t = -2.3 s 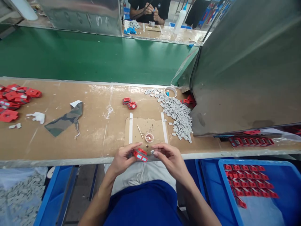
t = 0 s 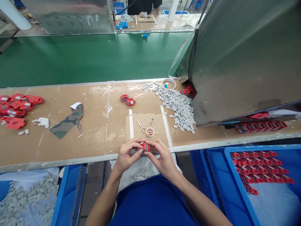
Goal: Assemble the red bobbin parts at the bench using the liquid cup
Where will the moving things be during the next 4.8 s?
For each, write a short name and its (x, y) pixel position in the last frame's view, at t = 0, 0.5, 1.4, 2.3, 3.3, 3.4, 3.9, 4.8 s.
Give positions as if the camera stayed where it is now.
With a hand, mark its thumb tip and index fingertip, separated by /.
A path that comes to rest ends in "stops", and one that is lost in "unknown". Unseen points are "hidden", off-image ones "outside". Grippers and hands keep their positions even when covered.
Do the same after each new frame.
red plastic bobbin part: (145, 147) (142, 146) (151, 152) hidden hidden hidden hidden hidden
red plastic bobbin part: (130, 102) (130, 102) (130, 102) (114, 116) (137, 146) (139, 145) stops
thin applicator stick: (153, 132) (153, 132) (153, 132) (153, 132) (153, 129) (153, 130) (146, 141) (154, 132)
left hand: (142, 150)/(143, 149) (141, 152)/(142, 142) (139, 141)/(144, 131) (112, 118)/(109, 113) (139, 148)/(139, 139) (140, 148)/(140, 141) (141, 149)/(141, 145) (140, 149)/(141, 145)
right hand: (146, 151)/(144, 143) (144, 150)/(143, 142) (156, 153)/(159, 159) (240, 128)/(241, 129) (153, 127)/(153, 130) (155, 127)/(156, 130) (148, 141)/(149, 144) (157, 131)/(156, 136)

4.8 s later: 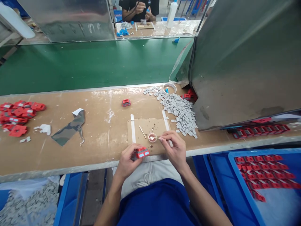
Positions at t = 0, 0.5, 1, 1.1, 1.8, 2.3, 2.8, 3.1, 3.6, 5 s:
red plastic bobbin part: (143, 153) (142, 153) (141, 156) (142, 155) (142, 159) (142, 157) (144, 160) (143, 162) (143, 163) (155, 159)
small gray insert: hidden (178, 130) (174, 134) (168, 143) (146, 155) (145, 153) (146, 157) (146, 160) (146, 161) hidden
left hand: (143, 155)/(143, 151) (142, 155)/(142, 151) (143, 158)/(144, 148) (143, 159)/(143, 147) (144, 162)/(144, 152) (145, 161)/(145, 151) (145, 162)/(148, 155) (144, 164)/(147, 157) (145, 166)/(149, 161) (148, 162)/(150, 162)
right hand: (160, 138)/(159, 142) (180, 132)/(176, 130) (175, 135)/(175, 137) (168, 142)/(168, 144) (146, 155)/(147, 159) (148, 154)/(147, 160) (146, 157)/(149, 162) (144, 161)/(149, 164) (144, 164)/(152, 166) (152, 163)/(151, 155)

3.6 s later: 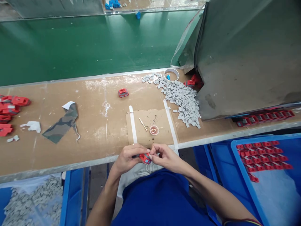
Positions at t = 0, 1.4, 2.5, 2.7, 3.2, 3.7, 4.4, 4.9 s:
red plastic bobbin part: (145, 158) (156, 153) (161, 154) (196, 153) (237, 123) hidden hidden hidden
red plastic bobbin part: (123, 93) (123, 93) (123, 93) (123, 93) (116, 99) (107, 132) (129, 140) (141, 145)
left hand: (148, 160)/(151, 154) (151, 156)/(153, 157) (157, 157)/(165, 146) (138, 111)/(140, 101) (123, 96)/(119, 95) (120, 135)/(112, 123) (132, 143)/(132, 134) (145, 148)/(143, 142)
right hand: (146, 158)/(155, 159) (155, 157)/(154, 150) (167, 155)/(169, 162) (205, 154)/(203, 159) (240, 124)/(236, 126) (255, 120)/(251, 120) (162, 133)/(160, 126) (160, 127)/(158, 129)

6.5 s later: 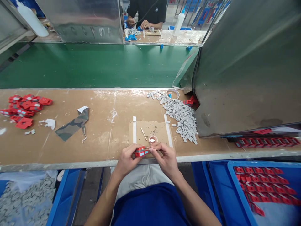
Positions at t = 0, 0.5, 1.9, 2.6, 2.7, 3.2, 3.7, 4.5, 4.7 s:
red plastic bobbin part: (142, 152) (140, 151) (140, 152) (142, 157) (142, 157) (141, 158) (142, 159) (141, 162) (141, 164)
thin applicator stick: (149, 148) (158, 142) stops
small gray insert: hidden hidden (175, 144) (146, 153) (146, 153) (145, 155) (146, 156) (145, 161) (144, 162)
left hand: (144, 154)/(145, 150) (142, 153)/(142, 148) (140, 155)/(143, 144) (144, 161)/(144, 152) (143, 161)/(144, 152) (143, 161)/(144, 152) (142, 160)/(144, 155) (143, 163)/(146, 158) (143, 163)/(146, 160)
right hand: (152, 148)/(153, 153) (162, 140)/(162, 136) (176, 145)/(174, 147) (147, 152)/(145, 154) (147, 152)/(146, 154) (147, 153)/(146, 157) (148, 155)/(147, 163) (145, 162)/(148, 166) (144, 164)/(147, 167)

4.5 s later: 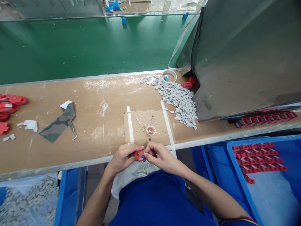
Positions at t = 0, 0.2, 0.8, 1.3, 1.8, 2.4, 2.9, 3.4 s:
red plastic bobbin part: (140, 156) (139, 157) (140, 161) (142, 152) (150, 148) (150, 146) (144, 146) (144, 149)
left hand: (142, 155)/(144, 150) (141, 156)/(144, 152) (142, 164)/(142, 155) (141, 156)/(140, 148) (146, 151)/(147, 150) (149, 153)/(148, 139) (146, 152)/(149, 139) (143, 153)/(144, 137)
right hand: (143, 155)/(147, 158) (142, 156)/(146, 159) (147, 161)/(148, 164) (145, 156)/(143, 144) (152, 152)/(147, 141) (152, 151)/(150, 142) (150, 149)/(148, 150) (153, 153)/(152, 156)

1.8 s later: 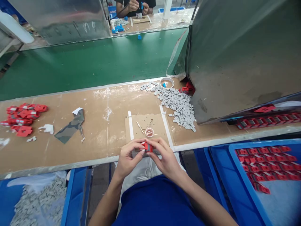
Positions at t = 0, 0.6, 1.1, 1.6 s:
left hand: (144, 150)/(145, 150) (147, 153)/(146, 140) (145, 153)/(147, 140) (142, 154)/(144, 139)
right hand: (149, 151)/(145, 141) (149, 151)/(148, 143) (148, 149)/(146, 151) (151, 152)/(150, 155)

